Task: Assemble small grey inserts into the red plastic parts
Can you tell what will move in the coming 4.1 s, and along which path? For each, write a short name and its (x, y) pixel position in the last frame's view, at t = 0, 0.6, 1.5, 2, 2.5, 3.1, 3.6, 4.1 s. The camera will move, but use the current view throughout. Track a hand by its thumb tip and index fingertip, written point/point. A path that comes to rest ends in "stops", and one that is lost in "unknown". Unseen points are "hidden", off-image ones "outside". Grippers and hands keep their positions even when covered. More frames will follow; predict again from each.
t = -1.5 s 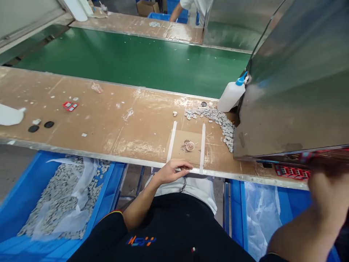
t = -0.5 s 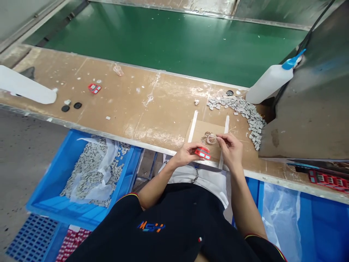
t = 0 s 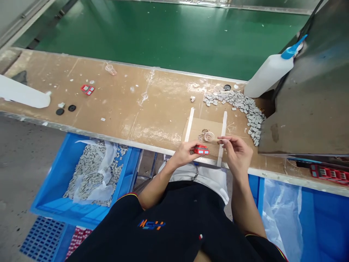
thin glue applicator stick: (216, 139) (208, 148) (214, 139) stops
small grey insert: hidden hidden hidden (233, 117) (206, 152) (207, 153) (207, 154) hidden
left hand: (204, 154)/(205, 149) (204, 154)/(205, 149) (202, 155)/(204, 150) (201, 155)/(205, 148) (200, 157)/(206, 150) (201, 158)/(205, 154) (202, 159)/(204, 154) (202, 156)/(201, 156)
right hand: (222, 139)/(219, 139) (212, 148)/(209, 149) (231, 117)/(228, 114) (230, 117)/(234, 121) (206, 150)/(205, 154) (205, 159)/(201, 158) (205, 158)/(207, 150) (205, 157)/(202, 151)

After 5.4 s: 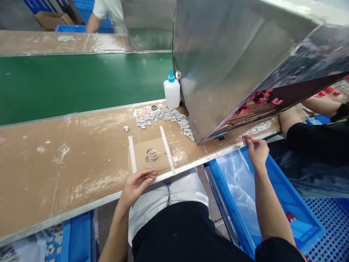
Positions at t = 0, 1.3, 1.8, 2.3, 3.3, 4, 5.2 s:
red plastic toy car shell: hidden hidden (159, 177) (150, 173) stops
thin glue applicator stick: (159, 154) (159, 154) (159, 154) (155, 151) (158, 163) (157, 156) (154, 168)
left hand: (152, 179)/(153, 172) (156, 179)/(160, 178) (160, 180)/(162, 170) (152, 177)/(152, 169) stops

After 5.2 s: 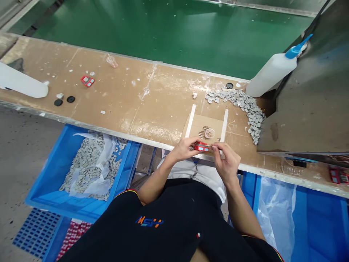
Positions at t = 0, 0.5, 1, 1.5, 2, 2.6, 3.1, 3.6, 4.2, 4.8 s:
red plastic toy car shell: (202, 147) (201, 147) (200, 148) (200, 147) (200, 148) (200, 148) (200, 150) (202, 152) (202, 150) (207, 171)
thin glue applicator stick: (209, 146) (215, 131) (214, 136) stops
left hand: (202, 151)/(203, 146) (201, 151)/(203, 146) (201, 152)/(203, 146) (200, 152)/(202, 146) (200, 152)/(203, 147) (200, 152)/(203, 146) (201, 155)/(203, 147) (201, 155)/(204, 150) (201, 151)/(203, 147) (204, 173)/(201, 175)
right hand: (212, 146)/(207, 147) (219, 132)/(216, 134) (234, 104)/(231, 103) (231, 125)/(228, 124) (262, 121)/(266, 114) (231, 114)/(229, 120) (209, 150)/(208, 151) (206, 148)/(204, 151) (205, 154)/(203, 147) (205, 176)/(206, 170)

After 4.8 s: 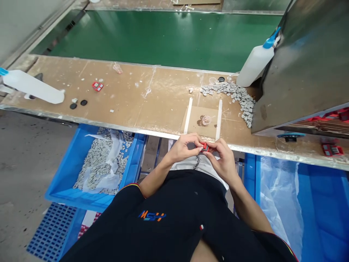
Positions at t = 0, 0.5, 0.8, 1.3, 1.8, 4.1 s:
red plastic toy car shell: (205, 147) (204, 148) (202, 142) (203, 147) (225, 156) hidden
left hand: (203, 149)/(201, 151) (208, 156)/(211, 147) (205, 150)/(211, 143) (204, 156)/(209, 148) (223, 165)/(228, 161) (272, 185)/(256, 179)
right hand: (204, 151)/(204, 146) (210, 152)/(208, 152) (206, 147)/(208, 152) (211, 149)/(209, 157) (233, 162)/(230, 169) outside

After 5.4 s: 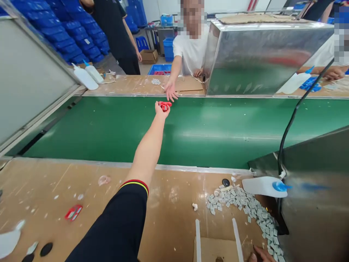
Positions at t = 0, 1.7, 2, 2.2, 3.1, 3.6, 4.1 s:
left hand: (157, 99)/(162, 101) outside outside outside outside outside outside

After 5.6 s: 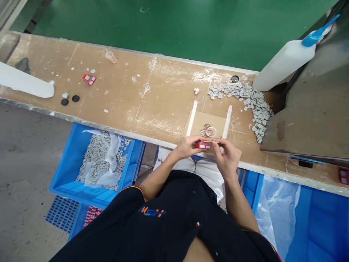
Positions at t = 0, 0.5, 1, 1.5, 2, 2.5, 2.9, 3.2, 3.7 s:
red plastic toy car shell: (203, 145) (202, 145) (202, 146) (202, 147) (201, 152) (199, 152) (202, 160) (197, 177) (215, 176)
thin glue applicator stick: (211, 142) (217, 135) stops
small grey insert: hidden hidden hidden (237, 106) (205, 150) (203, 152) (204, 157) (199, 178) hidden
left hand: (206, 151)/(208, 143) (206, 150)/(206, 144) (204, 151)/(206, 146) (201, 152)/(208, 140) (203, 157)/(205, 150) (202, 156)/(203, 152) (201, 170)/(202, 161) (192, 181)/(192, 180) (213, 182)/(214, 174)
right hand: (214, 143)/(212, 143) (220, 131)/(219, 127) (241, 108)/(237, 111) (235, 110)/(233, 110) (205, 150)/(205, 151) (204, 155)/(201, 156) (203, 168)/(205, 155) (197, 183)/(199, 170) (218, 183)/(219, 172)

